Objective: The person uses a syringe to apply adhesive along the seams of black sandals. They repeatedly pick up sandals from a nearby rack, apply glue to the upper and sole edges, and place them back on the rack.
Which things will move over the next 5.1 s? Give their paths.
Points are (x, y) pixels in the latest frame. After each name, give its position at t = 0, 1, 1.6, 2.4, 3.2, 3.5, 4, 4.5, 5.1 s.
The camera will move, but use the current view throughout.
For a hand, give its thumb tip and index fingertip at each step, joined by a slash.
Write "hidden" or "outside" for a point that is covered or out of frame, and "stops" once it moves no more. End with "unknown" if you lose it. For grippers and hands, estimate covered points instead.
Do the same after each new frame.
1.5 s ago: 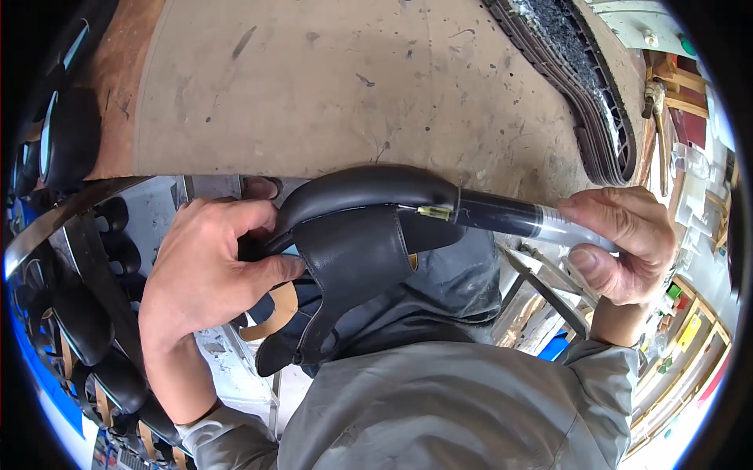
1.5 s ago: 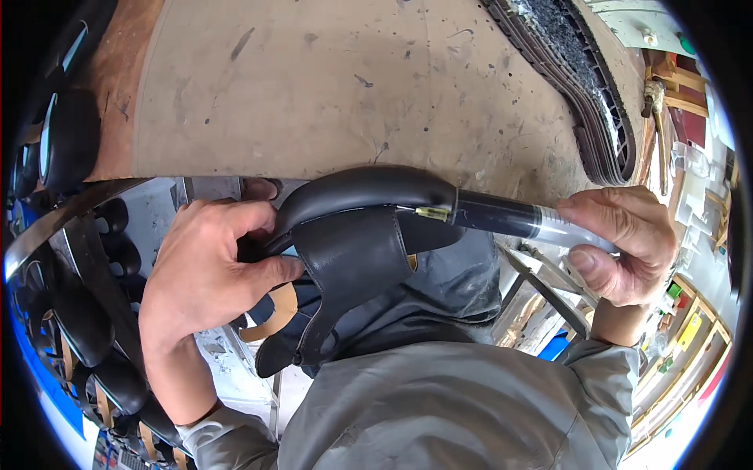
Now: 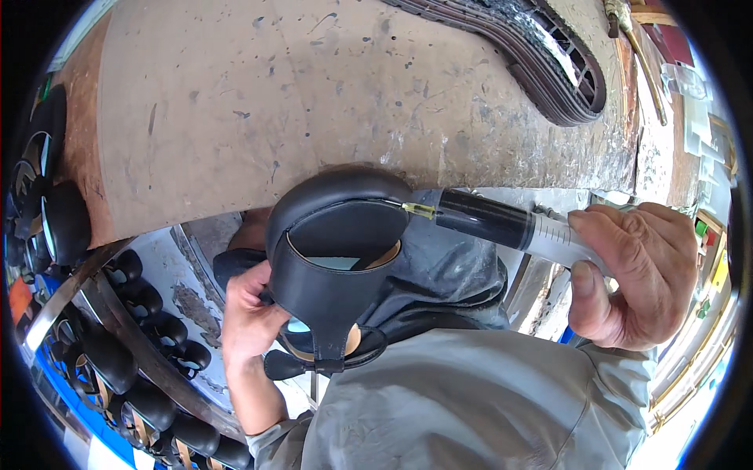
glue syringe: (518, 229) (530, 230) (523, 252) (517, 291) (508, 300) (507, 295) (508, 310) (510, 326) (538, 310)
black sandal with blue insole: (335, 261) (336, 254) (340, 260) (334, 263) (349, 257) (353, 254) (349, 263) (343, 266) (347, 256)
left hand: (307, 296)/(303, 273) (313, 306)/(318, 266) (331, 286)/(350, 247) (370, 288)/(403, 252) (375, 284)/(410, 254) (382, 282)/(416, 251) (386, 288)/(410, 267) (343, 304)/(408, 273) (381, 282)/(399, 255)
right hand: (572, 269)/(587, 224) (583, 269)/(594, 227) (575, 283)/(586, 245) (562, 316)/(574, 281) (551, 327)/(564, 294) (551, 326)/(566, 292) (548, 336)/(558, 306) (546, 345)/(556, 317) (579, 326)/(582, 300)

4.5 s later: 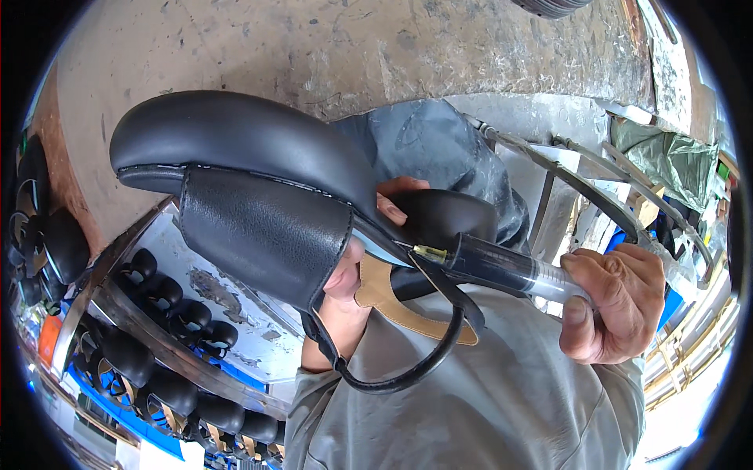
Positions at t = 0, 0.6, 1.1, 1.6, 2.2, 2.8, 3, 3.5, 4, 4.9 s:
glue syringe: (520, 271) (557, 250) hidden outside stops
black sandal with blue insole: (300, 217) (312, 206) (348, 297) outside (410, 458) (327, 318) (300, 324) (299, 348) hidden hidden
left hand: (307, 261)/(381, 215) (355, 230)/(374, 195) (348, 332)/(305, 290) (411, 437)/(378, 425) (393, 434)/(348, 394) (361, 362)/(305, 320) (338, 359)/(317, 334) (300, 356)/(300, 344) (252, 347)/(250, 339) (55, 213)/(65, 214)
right hand: (567, 297)/(577, 260) (607, 272)/(610, 238) unknown

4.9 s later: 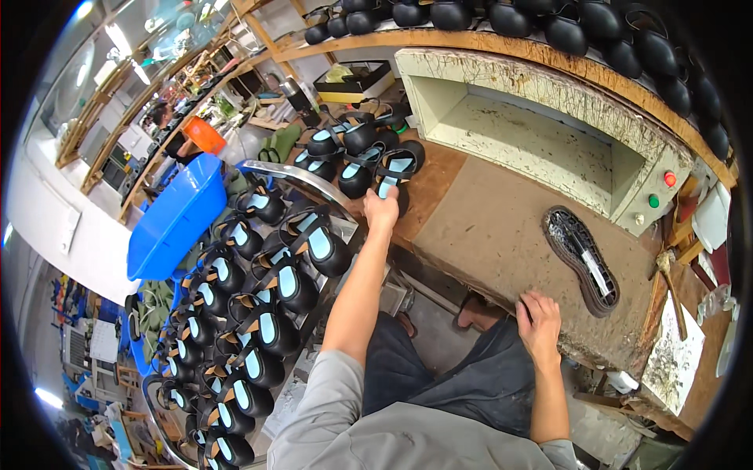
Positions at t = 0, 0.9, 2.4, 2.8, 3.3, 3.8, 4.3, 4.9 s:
glue syringe: (591, 264) (591, 264) (592, 256) (558, 288) (504, 296) (506, 296) (513, 306) (520, 310)
black sandal with blue insole: (397, 174) (448, 285) (453, 274) (448, 280) (443, 283) (447, 276) (450, 277) (455, 276)
left hand: (393, 184)/(381, 187) (450, 324)/(462, 296) (462, 303)/(463, 284) (466, 304)/(466, 285) (464, 307)/(466, 289) (462, 300)/(466, 281) (458, 296)/(473, 286) (464, 296)/(470, 286)
right hand: (524, 306)/(530, 295) (468, 343)/(472, 314) (614, 275)/(605, 251) (573, 313)/(588, 294) (514, 331)/(529, 303) (526, 316)/(537, 300) (530, 325)/(545, 313) (537, 330)/(552, 317)

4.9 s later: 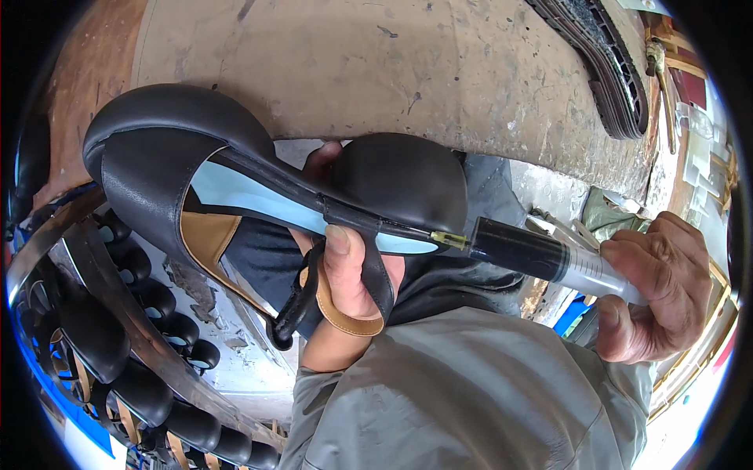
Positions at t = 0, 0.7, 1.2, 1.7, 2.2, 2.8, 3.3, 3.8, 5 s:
glue syringe: (553, 260) (557, 267) (539, 281) (522, 294) (597, 252) hidden (722, 262) (636, 72) (536, 202)
black sandal with blue insole: (277, 194) (304, 197) (340, 203) (326, 208) (341, 230) (425, 309) (420, 255) (351, 214) (353, 221)
left hand: (343, 231)/(326, 144) (317, 241)/(348, 161) (345, 253)/(370, 172) (325, 257)/(331, 181) (343, 269)/(372, 189) (369, 299)/(353, 237) (405, 315)/(395, 290) (342, 250)/(338, 228) (336, 258)/(316, 234)
right hand: (597, 307)/(617, 249) (595, 300)/(613, 259) (568, 313)/(583, 278) (542, 328)/(559, 294) (598, 306)/(587, 239) (619, 338)/(655, 138) (568, 242)/(595, 82) (636, 110)/(643, 71) (593, 236)/(605, 166)

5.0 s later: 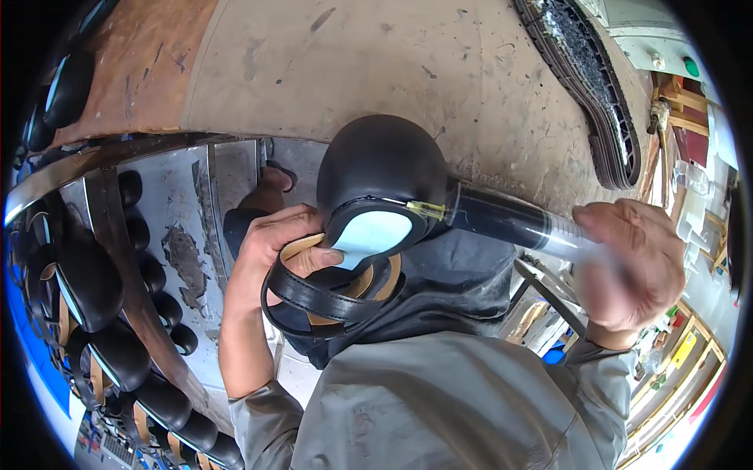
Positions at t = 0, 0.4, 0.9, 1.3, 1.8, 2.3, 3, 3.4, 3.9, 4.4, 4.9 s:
glue syringe: (527, 226) (538, 249) (542, 261) (541, 263) (538, 264) (534, 269) (526, 283) (521, 289) (518, 296) (518, 303) (522, 306)
black sandal with blue insole: (365, 229) (364, 231) (362, 231) (365, 234) (366, 235) (364, 233) (359, 236) (346, 238) (339, 242) (331, 248) (328, 245)
left hand: (344, 259)/(329, 235) (350, 264)/(337, 241) (358, 268)/(352, 243) (372, 273)/(365, 246) (382, 279)/(374, 255) (382, 280)/(374, 256) (372, 281)/(372, 264) (370, 279)/(368, 255) (367, 278)/(374, 253) (339, 277)/(359, 249) (338, 271)/(351, 244)
right hand: (572, 258)/(587, 203) (594, 293)/(607, 245) (593, 303)/(606, 257) (589, 304)/(601, 262) (582, 304)/(593, 266) (579, 308)/(588, 270) (565, 315)/(576, 282) (562, 317)/(571, 286) (557, 317)/(566, 288) (558, 324)/(566, 298) (560, 325)/(570, 300)

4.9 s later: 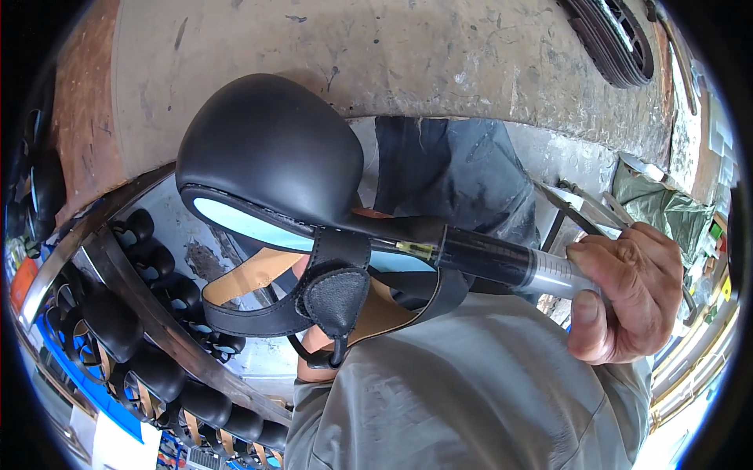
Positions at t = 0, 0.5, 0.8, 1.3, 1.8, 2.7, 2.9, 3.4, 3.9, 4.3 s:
glue syringe: (518, 266) (535, 271) (543, 276) (551, 287) (567, 300) (578, 314) (580, 311) (607, 229) (652, 118) (606, 51)
black sandal with blue insole: (306, 226) (303, 228) (303, 229) (301, 237) (316, 238) (329, 234) (328, 229) (343, 293) (424, 296) (411, 287)
left hand: (320, 250)/(333, 218) (317, 249)/(331, 214) (318, 249)/(333, 212) (317, 250)/(334, 211) (323, 245)/(341, 204) (300, 247)/(319, 197) (293, 245)/(313, 196) (286, 298)/(418, 229) (234, 269)/(314, 220) (392, 327)/(386, 294)
right hand: (573, 290)/(587, 251) (584, 294)/(599, 258) (588, 298)/(602, 264) (597, 309)/(608, 277) (607, 321)/(617, 294) (607, 335)/(617, 311) (607, 334)/(618, 308) (608, 313)/(608, 225) (610, 277)/(642, 152) (573, 214)/(610, 82)

